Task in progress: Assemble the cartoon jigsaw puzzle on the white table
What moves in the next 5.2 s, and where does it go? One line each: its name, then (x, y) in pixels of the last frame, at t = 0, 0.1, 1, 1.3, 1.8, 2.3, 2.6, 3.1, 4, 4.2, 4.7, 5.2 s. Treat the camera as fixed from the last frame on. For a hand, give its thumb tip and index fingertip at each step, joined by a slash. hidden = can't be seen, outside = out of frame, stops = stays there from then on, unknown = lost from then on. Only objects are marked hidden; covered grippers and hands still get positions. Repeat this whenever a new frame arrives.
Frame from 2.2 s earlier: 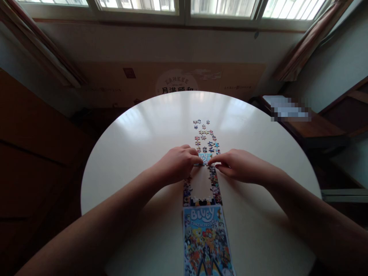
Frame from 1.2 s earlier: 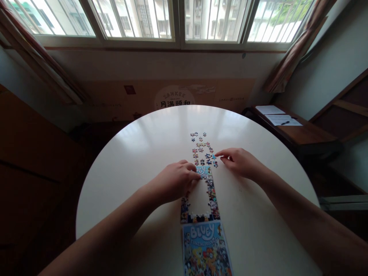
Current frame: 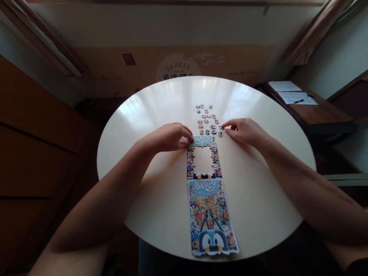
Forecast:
light blue puzzle piece: (221, 127) (221, 127) (221, 130) (221, 131) (221, 130) (223, 131) (227, 132) (224, 133) (205, 141) (203, 149) (206, 151) (207, 164)
left hand: (188, 146)/(195, 145) (188, 146)/(195, 145) (188, 139)/(192, 138) (186, 136)/(191, 136) (183, 130)/(187, 131) (184, 132)/(189, 133) (184, 133)/(190, 133) (192, 135)/(195, 137) (205, 140)/(202, 144) (204, 147)/(199, 151) (207, 149)/(202, 154) (194, 151)/(191, 153)
right hand: (227, 130)/(222, 128) (227, 131)/(222, 128) (226, 131)/(222, 130) (226, 132)/(223, 133) (226, 131)/(223, 128) (226, 134)/(224, 132) (227, 135)/(230, 133) (225, 134)/(229, 136) (205, 147)/(207, 147) (208, 144)/(208, 142) (207, 151)/(212, 146) (210, 164)/(203, 163)

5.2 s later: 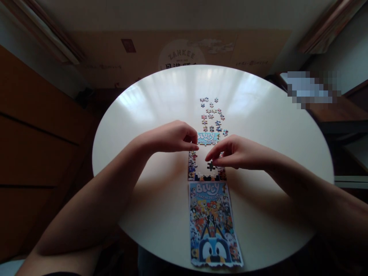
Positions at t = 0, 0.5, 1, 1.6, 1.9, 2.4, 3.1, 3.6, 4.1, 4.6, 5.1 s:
light blue puzzle piece: (211, 166) (206, 173) (205, 172) (205, 173) (205, 173) (206, 170) stops
left hand: (197, 150)/(193, 152) (193, 170)/(189, 167) (193, 173)/(188, 168) (193, 174)/(187, 167) (193, 174)/(187, 167) (193, 173)/(186, 166) (186, 167)/(181, 160) (187, 168)/(182, 160) (188, 168)/(182, 160) (194, 146)/(182, 148) (192, 129)/(179, 132)
right hand: (214, 166)/(206, 164) (214, 170)/(204, 176) (214, 169)/(204, 174) (209, 172)/(207, 174) (210, 172)/(207, 174) (208, 163)/(217, 164) (222, 152)/(236, 154) (218, 150)/(233, 152) (218, 149)/(232, 152) (230, 120)/(236, 128) (229, 118)/(225, 114)

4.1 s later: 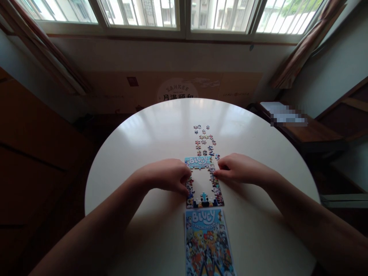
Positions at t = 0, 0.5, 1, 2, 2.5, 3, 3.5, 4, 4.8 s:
dark blue patterned puzzle piece: (210, 148) (210, 148) (210, 148) (210, 148) (210, 148) (210, 149) (212, 148) (215, 148) (221, 149)
left hand: (186, 194)/(180, 186) (191, 172)/(180, 174) (189, 156)/(177, 159) (186, 148)/(174, 155) stops
right hand: (214, 174)/(227, 177) (222, 147)/(228, 154) (221, 144)/(217, 141) (221, 146)/(214, 145) (219, 150)/(210, 149) (218, 150)/(209, 149) (218, 150)/(210, 150) (224, 148)/(215, 146) (226, 147)/(222, 146)

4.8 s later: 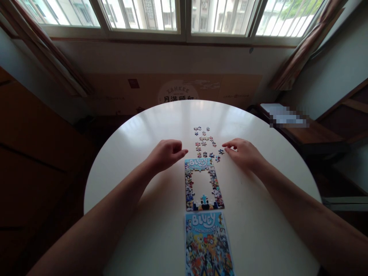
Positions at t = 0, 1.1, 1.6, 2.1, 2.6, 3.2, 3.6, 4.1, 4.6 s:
dark blue patterned puzzle piece: (221, 151) (229, 154) (227, 153) (223, 150) (213, 160) (205, 177) (205, 178) (205, 175) (225, 146)
left hand: (186, 152)/(174, 156) (189, 153)/(178, 157) (189, 154)/(178, 158) (191, 157)/(179, 160) (198, 165)/(187, 169) (202, 177)/(202, 181) (201, 181)/(206, 183) (201, 177)/(204, 179) (188, 154)/(190, 156)
right hand: (227, 148)/(222, 148) (230, 158)/(231, 155) (228, 157)/(228, 155) (223, 154)/(222, 148) (217, 163)/(211, 156) (208, 177)/(203, 170) (208, 179)/(204, 171) (208, 176)/(204, 170) (226, 147)/(225, 144)

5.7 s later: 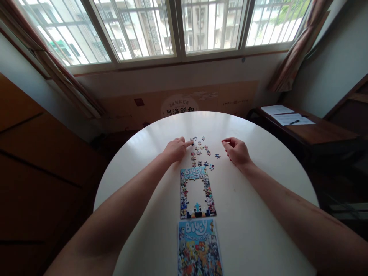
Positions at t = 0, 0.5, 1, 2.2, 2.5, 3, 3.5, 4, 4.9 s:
navy and white puzzle piece: (192, 143) (170, 159) (168, 163) (189, 182) (189, 182) (191, 175) (191, 171) (191, 176) (183, 209)
left hand: (187, 148)/(193, 143) (169, 159)/(169, 160) (165, 164)/(166, 164) (192, 186)/(189, 180) (192, 186)/(188, 181) (193, 181)/(199, 176) (195, 171)/(196, 168) (195, 176)/(200, 173) (183, 208)/(172, 206)
right hand: (223, 142)/(222, 143) (222, 143)/(222, 144) (222, 147)/(221, 146) (197, 187)/(197, 188) (198, 185)/(198, 184) (200, 179)/(201, 178) (199, 176)/(199, 174) (199, 180)/(198, 178) (195, 213)/(195, 217)

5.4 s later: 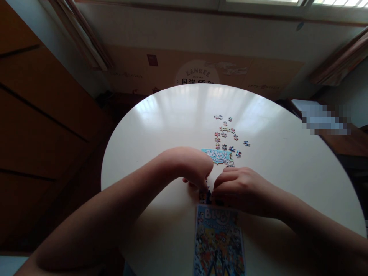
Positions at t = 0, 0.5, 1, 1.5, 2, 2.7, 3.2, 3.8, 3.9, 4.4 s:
right hand: (217, 198)/(216, 202) (222, 199)/(219, 202) (222, 203)/(219, 204) (225, 203)/(220, 207) (228, 208)/(219, 212) (233, 196)/(224, 200) (223, 196)/(220, 198) (219, 196)/(217, 195) (219, 198)/(218, 198) (223, 197)/(221, 199)

